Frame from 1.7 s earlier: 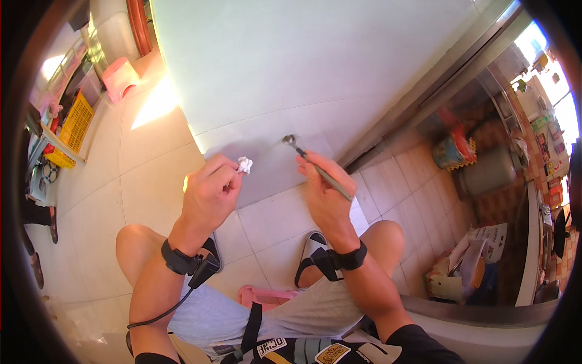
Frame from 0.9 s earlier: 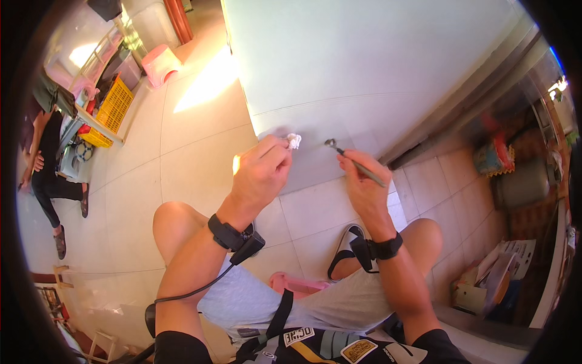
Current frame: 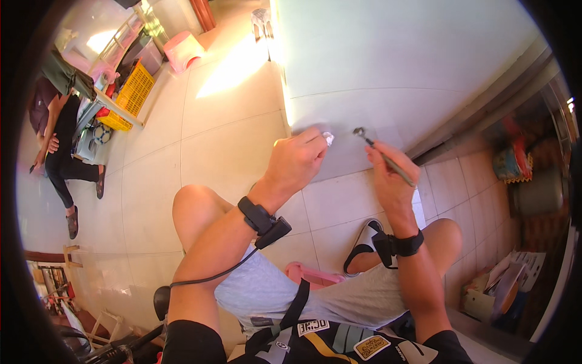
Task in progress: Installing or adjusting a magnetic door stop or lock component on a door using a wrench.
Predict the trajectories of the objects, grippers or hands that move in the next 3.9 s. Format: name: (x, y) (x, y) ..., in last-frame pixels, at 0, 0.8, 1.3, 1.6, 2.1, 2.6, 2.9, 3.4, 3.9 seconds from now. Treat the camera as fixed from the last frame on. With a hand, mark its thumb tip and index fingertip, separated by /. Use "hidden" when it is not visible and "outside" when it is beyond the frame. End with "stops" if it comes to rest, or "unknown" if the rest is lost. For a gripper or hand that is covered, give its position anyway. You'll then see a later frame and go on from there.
metal-headed tool with gray handle: (384, 157) (358, 164) (353, 170) (346, 175) (333, 175) (323, 178) stops
crumpled white tissue wad: (327, 138) (317, 143) (308, 147) (303, 130) (286, 121) (267, 118) (275, 125) (289, 128) (290, 130)
left hand: (318, 146)/(317, 151) (309, 150)/(307, 155) (300, 152)/(296, 154) (300, 141)/(292, 149) (282, 130)/(274, 143) (262, 124)/(249, 138) (269, 130)/(254, 145) (283, 133)/(270, 146) (286, 134)/(273, 149)
right hand: (374, 153)/(374, 147) (352, 160)/(350, 154) (346, 167)/(344, 156) (342, 181)/(338, 158) (329, 182)/(323, 160) (318, 184)/(312, 163) (318, 183)/(313, 166) (315, 188)/(311, 172) (318, 186)/(317, 170)

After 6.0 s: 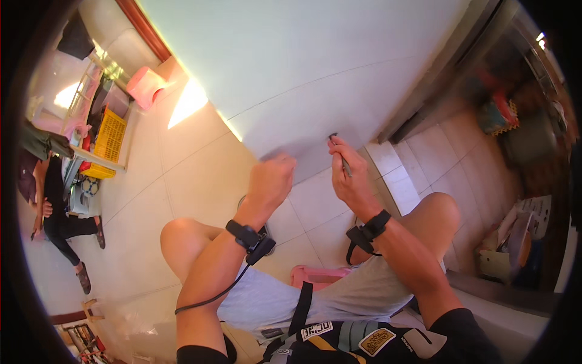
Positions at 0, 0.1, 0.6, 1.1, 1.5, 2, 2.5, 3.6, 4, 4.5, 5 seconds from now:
metal-headed tool with gray handle: (341, 157) (349, 152) (362, 139) (369, 134) (359, 135) (351, 150) (403, 126) (420, 120) (381, 123) (412, 118) (377, 127)
crumpled white tissue wad: hidden (291, 157) (280, 152) (279, 155) (281, 153) (289, 157) (288, 156) (294, 131) (297, 132) (293, 141) (303, 151)
left hand: (289, 169)/(288, 170) (288, 163)/(285, 165) (277, 159)/(267, 164) (271, 159)/(262, 165) (272, 158)/(264, 162) (278, 159)/(271, 162) (283, 159)/(271, 160) (288, 138)/(281, 144) (291, 139)/(283, 144) (287, 147)/(281, 149) (296, 156)/(284, 162)
right hand: (340, 155)/(335, 151) (342, 148)/(337, 146) (365, 128)/(353, 133) (386, 121)/(363, 126) (364, 120)/(353, 132) (351, 136)/(341, 143) (411, 114)/(391, 111) (404, 101)/(390, 106) (383, 109)/(371, 116) (411, 105)/(397, 104) (379, 117)/(374, 118)

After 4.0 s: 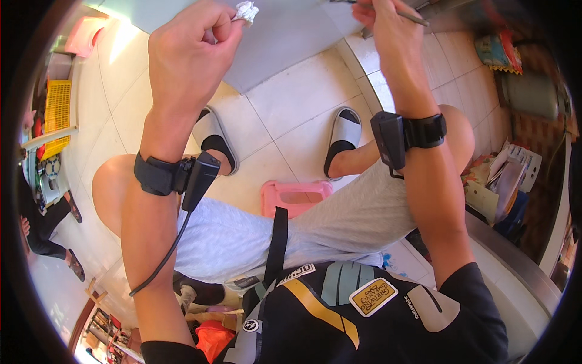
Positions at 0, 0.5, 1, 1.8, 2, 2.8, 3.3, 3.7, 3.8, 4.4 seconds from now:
metal-headed tool with gray handle: (378, 6) (429, 8) (370, 13) (424, 3) (429, 5) outside (439, 25) (441, 21) (437, 18) (484, 17)
crumpled white tissue wad: (246, 12) (237, 22) (255, 35) (229, 17) (201, 25) hidden outside outside outside hidden
left hand: (236, 23)/(223, 30) (228, 33)/(218, 37) (244, 45)/(224, 54) (224, 29)/(204, 48) (197, 35)/(182, 62) unknown
right hand: outside outside (375, 1)/(367, 2) outside (458, 7)/outside outside (456, 20)/(443, 12) (457, 17)/(442, 6) (453, 13)/(437, 2) (494, 18)/(481, 3)

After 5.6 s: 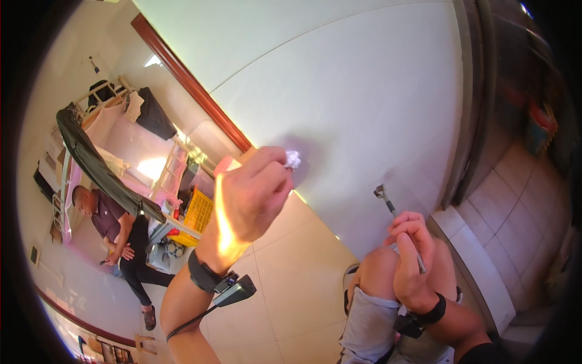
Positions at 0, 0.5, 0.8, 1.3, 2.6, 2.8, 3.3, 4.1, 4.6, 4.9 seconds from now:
metal-headed tool with gray handle: (400, 227) (399, 231) (403, 225) (387, 206) (353, 149) (391, 108) (392, 109) (469, 63) (448, 138) (431, 151)
crumpled white tissue wad: (292, 159) (300, 155) (324, 207) (325, 191) (283, 94) (319, 131) (323, 79) (420, 63) (370, 173) (315, 168)
left hand: (287, 172)/(276, 181) (299, 170)/(291, 176) (318, 218)/(319, 214) (317, 207)/(321, 199) (276, 105)/(263, 121) (304, 137)/(294, 149) (317, 88)/(307, 104) (418, 64)/(415, 68) (364, 184)/(364, 187) (313, 179)/(309, 192)
right hand: (402, 235)/(394, 234) (400, 240)/(394, 240) (404, 236)/(397, 237) (403, 228)/(388, 202) (362, 160)/(350, 122) (388, 138)/(382, 104) (394, 131)/(387, 100) (475, 68)/(461, 56) (456, 146)/(443, 131) (434, 162)/(422, 144)

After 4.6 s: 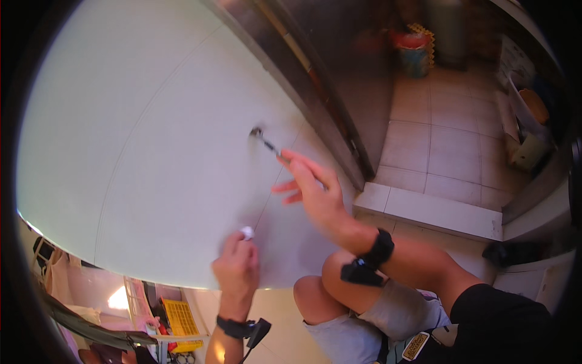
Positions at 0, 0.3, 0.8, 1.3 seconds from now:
metal-headed tool with gray handle: (287, 160) (272, 188) (256, 263) (260, 285)
crumpled white tissue wad: (246, 233) (200, 260) (185, 270) (197, 276)
left hand: (249, 244)/(247, 249) (205, 268)/(206, 281) (192, 278)/(195, 295) (204, 282)/(206, 298)
right hand: (296, 164)/(282, 155) (278, 199)/(264, 185) (268, 280)/(251, 262) (269, 295)/(254, 277)

